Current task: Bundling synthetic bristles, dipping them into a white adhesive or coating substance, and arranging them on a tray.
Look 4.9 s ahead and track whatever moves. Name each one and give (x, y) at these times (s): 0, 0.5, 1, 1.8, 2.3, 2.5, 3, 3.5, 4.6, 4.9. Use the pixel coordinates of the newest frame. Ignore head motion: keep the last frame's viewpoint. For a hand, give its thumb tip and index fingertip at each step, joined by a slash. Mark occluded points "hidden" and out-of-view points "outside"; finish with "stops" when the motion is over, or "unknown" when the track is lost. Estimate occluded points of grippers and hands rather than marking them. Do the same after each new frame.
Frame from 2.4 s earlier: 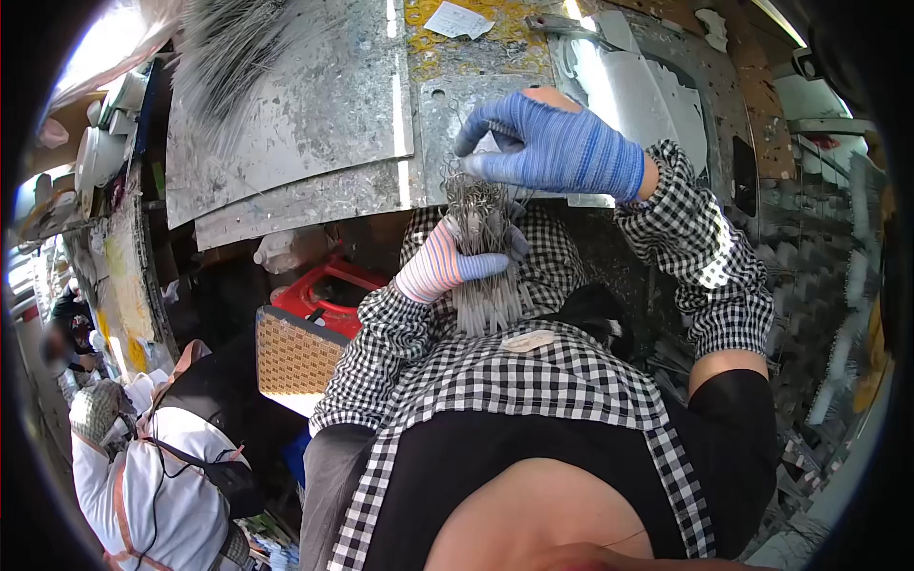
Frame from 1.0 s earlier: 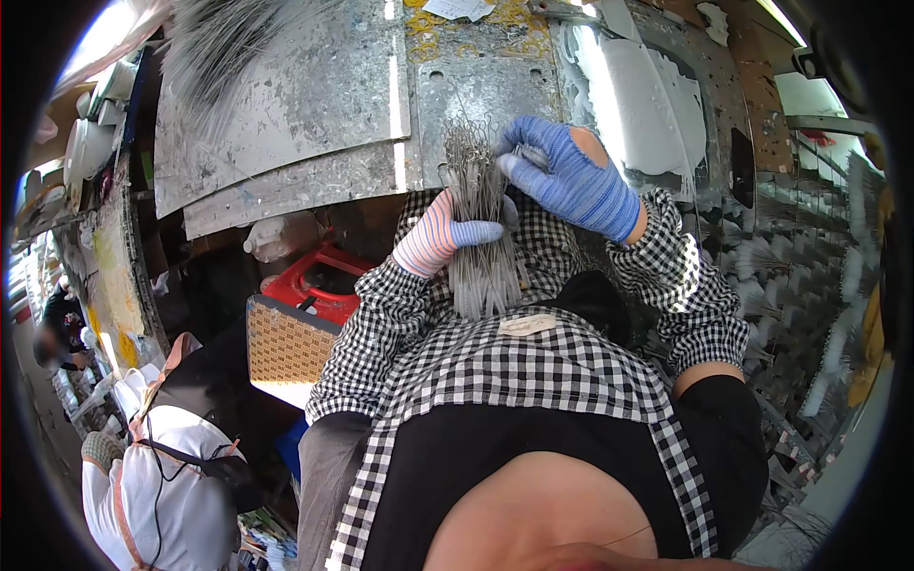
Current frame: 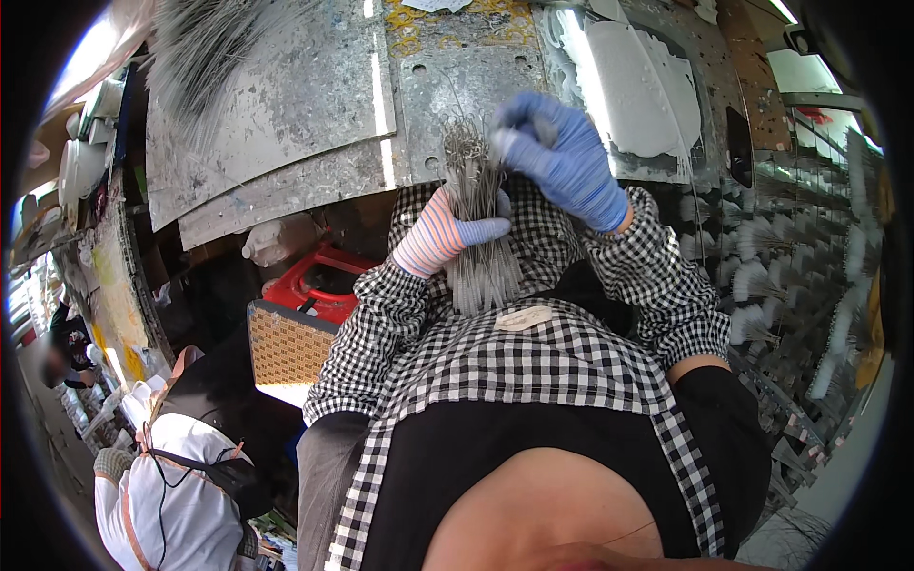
bundle of grey wire-stemmed bristles: (477, 217) (479, 217) (495, 206) (510, 211) (519, 206) (532, 217) (545, 219) (496, 209) (454, 96) (452, 92)
left hand: (507, 227)/(507, 193) (509, 213)/(504, 186) (520, 210)/(515, 184) (534, 219)/(512, 163) (535, 216)/(500, 164) (544, 235)/(511, 169) (560, 242)/(536, 177) (522, 226)/(522, 188) (510, 82)/(498, 31) (453, 25)/outside
right hand: (500, 140)/(495, 133) (501, 158)/(491, 126) (578, 45)/(561, 30) (603, 144)/(597, 108) unknown

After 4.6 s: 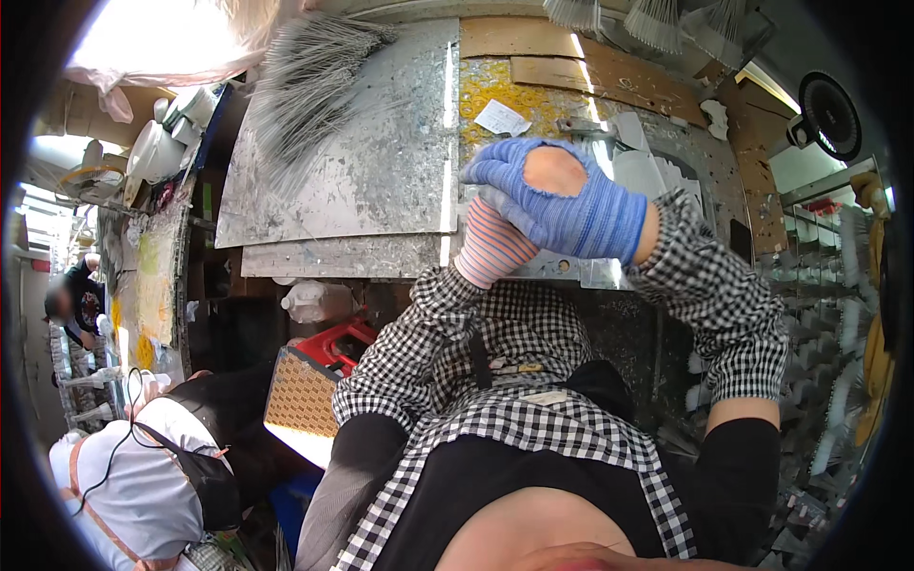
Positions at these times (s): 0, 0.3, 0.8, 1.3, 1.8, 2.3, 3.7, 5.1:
bundle of grey wire-stemmed bristles: (503, 211) (505, 209) (493, 181) (514, 260) (516, 297) (501, 267) (618, 207) (514, 257)
left hand: (546, 204)/(540, 161) (512, 160)/(548, 138) (526, 173)/(502, 132) (490, 266)/(489, 216) (509, 302)/(508, 243) (509, 336)/(505, 324) (379, 301)/(378, 320) (513, 317)/(540, 317)
right hand: (480, 198)/(465, 165) (479, 191)/(452, 148) (511, 254)/(518, 112) (500, 261)/(502, 217) (510, 286)/(513, 240) (500, 332)/(497, 308) (592, 268)/(593, 264) (512, 358)/(508, 312)

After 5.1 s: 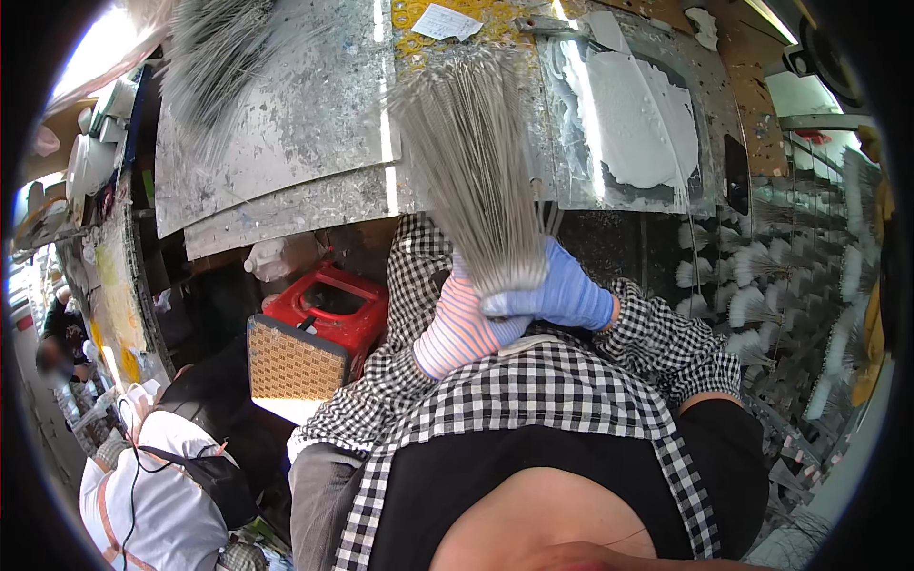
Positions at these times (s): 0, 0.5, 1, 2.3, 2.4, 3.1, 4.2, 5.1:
bundle of grey wire-stemmed bristles: (478, 178) (470, 182) (461, 253) (486, 156) (480, 143) (446, 82) (484, 65) (490, 83)
left hand: (484, 249)/(516, 244) (527, 312)/(496, 244) (443, 276)/(447, 139) (461, 84)/(458, 46) (470, 77)/(466, 39) (519, 72)/(499, 36) (591, 48)/outside (540, 73)/(521, 54)
right hand: (486, 303)/(478, 246) (487, 296)/(477, 256) (496, 333)/(474, 300) (319, 197)/(242, 91) (335, 179)/(291, 82) (449, 181)/(457, 82) (461, 197)/(452, 122) (443, 138)/(448, 85)

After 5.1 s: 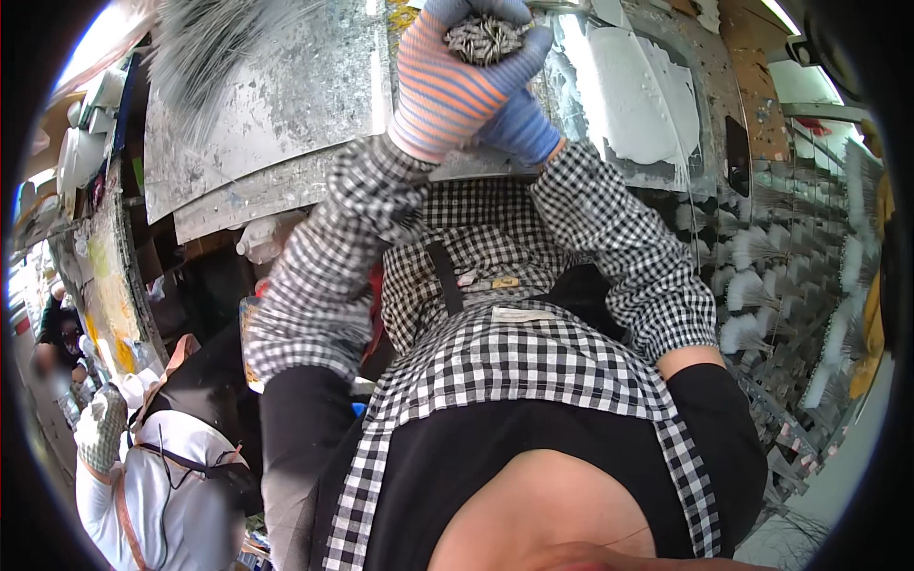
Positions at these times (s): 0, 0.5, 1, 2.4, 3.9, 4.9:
bundle of grey wire-stemmed bristles: (486, 54) (456, 124) (479, 63) (631, 82) (640, 81) (636, 92)
left hand: (540, 42)/(520, 21) (511, 53)/(514, 35) (521, 28)/(554, 21) (684, 70)/(693, 60) (695, 72)/(692, 63) (704, 83)/(738, 74)
right hand: (436, 112)/(441, 58) (429, 108)/(435, 63) (434, 103)/(440, 77) (614, 68)/(639, 67) (612, 65)/(640, 47) (587, 68)/(612, 34)

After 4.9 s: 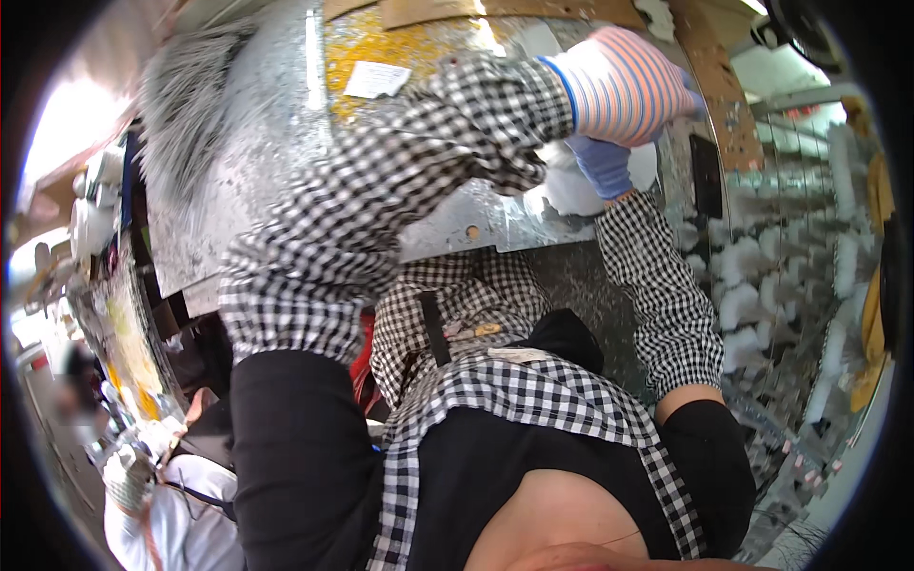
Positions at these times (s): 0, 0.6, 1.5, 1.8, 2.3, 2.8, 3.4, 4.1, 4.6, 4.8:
bundle of grey wire-stemmed bristles: (593, 143) (487, 150) (308, 122) (327, 110) (413, 138) (427, 116) (418, 157) (435, 161) (419, 154) (401, 155)
yellow rubber band: hidden hidden (362, 71) (367, 73) (472, 58) (466, 68) (302, 109) hidden hidden hidden
left hand: (657, 126)/(694, 106) (528, 181)/(536, 147) (343, 79)/(330, 83) (368, 69)/(364, 68) (450, 145)/(440, 122) (486, 149)/(474, 123) (451, 148)/(449, 113) (425, 171)/(453, 157) (389, 176)/(416, 148) (375, 179)/(402, 148)
right hand: (549, 118)/(568, 79) (490, 152)/(489, 118) (369, 63)/(364, 68) (396, 73)/(356, 62) (459, 24)/(459, 29) (475, 29)/(440, 31) (555, 52)/outside (565, 162)/(555, 145) (550, 174)/(538, 161) (534, 188)/(526, 157)

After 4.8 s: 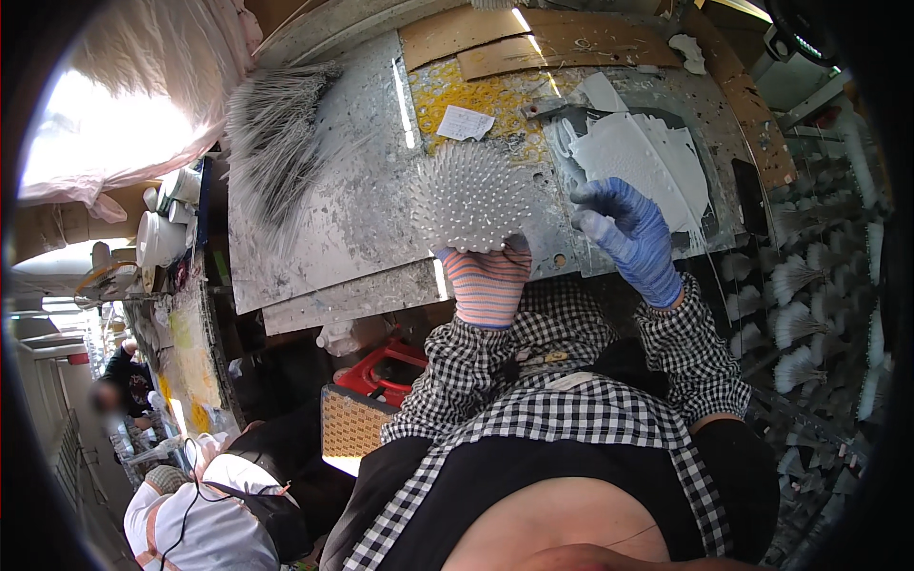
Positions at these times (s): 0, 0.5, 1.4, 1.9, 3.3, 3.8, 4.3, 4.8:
bundle of grey wire-stemmed bristles: (473, 200) (489, 224) (493, 199) (573, 280) (523, 197) (534, 183) (558, 173) (567, 178)
left hand: (451, 220)/(473, 194) (491, 236)/(509, 224) (496, 290)/(460, 251) (587, 331)/(590, 281) (557, 201)/(553, 170) (560, 159)/(555, 145) (583, 137)/(577, 124) (597, 125)/(591, 110)
right hand: (585, 221)/(576, 196) (573, 226)/(566, 196) (491, 256)/(488, 212) (549, 322)/(546, 286) (554, 169)/(529, 143) (559, 207)/(565, 190) (581, 191)/(594, 169) (587, 188)/(601, 158)

